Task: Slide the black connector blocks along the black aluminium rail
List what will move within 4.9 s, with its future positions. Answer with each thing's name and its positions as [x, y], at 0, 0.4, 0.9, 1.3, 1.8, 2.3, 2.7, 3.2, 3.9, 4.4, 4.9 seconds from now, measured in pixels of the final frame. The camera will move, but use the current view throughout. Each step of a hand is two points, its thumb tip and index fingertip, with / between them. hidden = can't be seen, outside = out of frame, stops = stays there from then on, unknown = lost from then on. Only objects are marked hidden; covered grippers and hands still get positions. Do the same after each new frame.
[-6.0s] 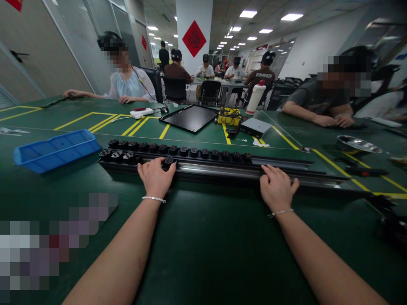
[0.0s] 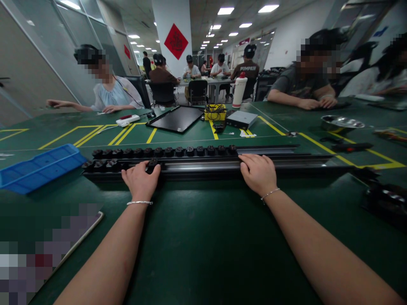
black connector block: [153, 165] [154, 165] [155, 165] [156, 165] [157, 164] [158, 164] stops

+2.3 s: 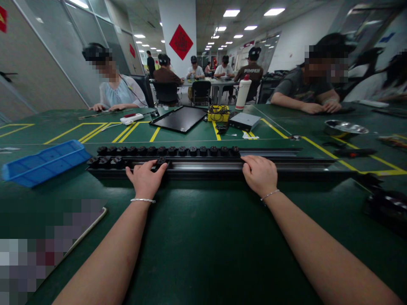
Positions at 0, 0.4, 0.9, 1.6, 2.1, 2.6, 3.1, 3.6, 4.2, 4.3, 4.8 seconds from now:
black connector block: [161, 163] [162, 163] [163, 163] [163, 162] [164, 163] [164, 162] [165, 163] [167, 163] stops
left hand: [165, 164]/[157, 163] [166, 164]/[158, 163] [167, 164]/[160, 163] [166, 165]/[159, 163] [166, 164]/[159, 163] [166, 164]/[159, 163] [167, 165]/[161, 163] [169, 165]/[162, 163] [169, 165]/[162, 163] [169, 165]/[163, 163] [171, 166]/[166, 164]

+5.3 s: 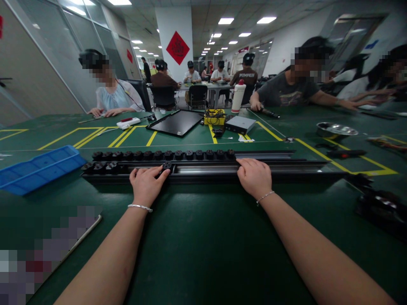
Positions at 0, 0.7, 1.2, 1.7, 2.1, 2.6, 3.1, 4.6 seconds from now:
black connector block: [167, 167] [169, 167] [171, 168] [172, 168] [172, 168] [174, 168] [176, 167] [183, 167]
left hand: [167, 170]/[164, 169] [167, 171]/[165, 169] [167, 171]/[165, 173] [167, 171]/[166, 173] [167, 172]/[168, 173] [169, 173]/[170, 174] [170, 174]/[172, 174] [176, 179]/[178, 171]

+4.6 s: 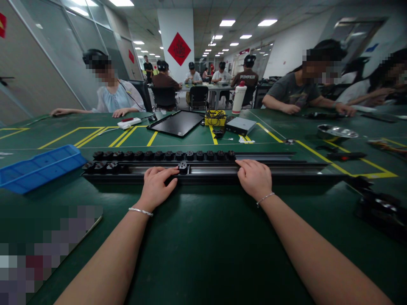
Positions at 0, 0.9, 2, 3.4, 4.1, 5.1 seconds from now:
black connector block: [183, 168] [183, 167] [184, 168] [188, 168] [190, 168] [192, 168]

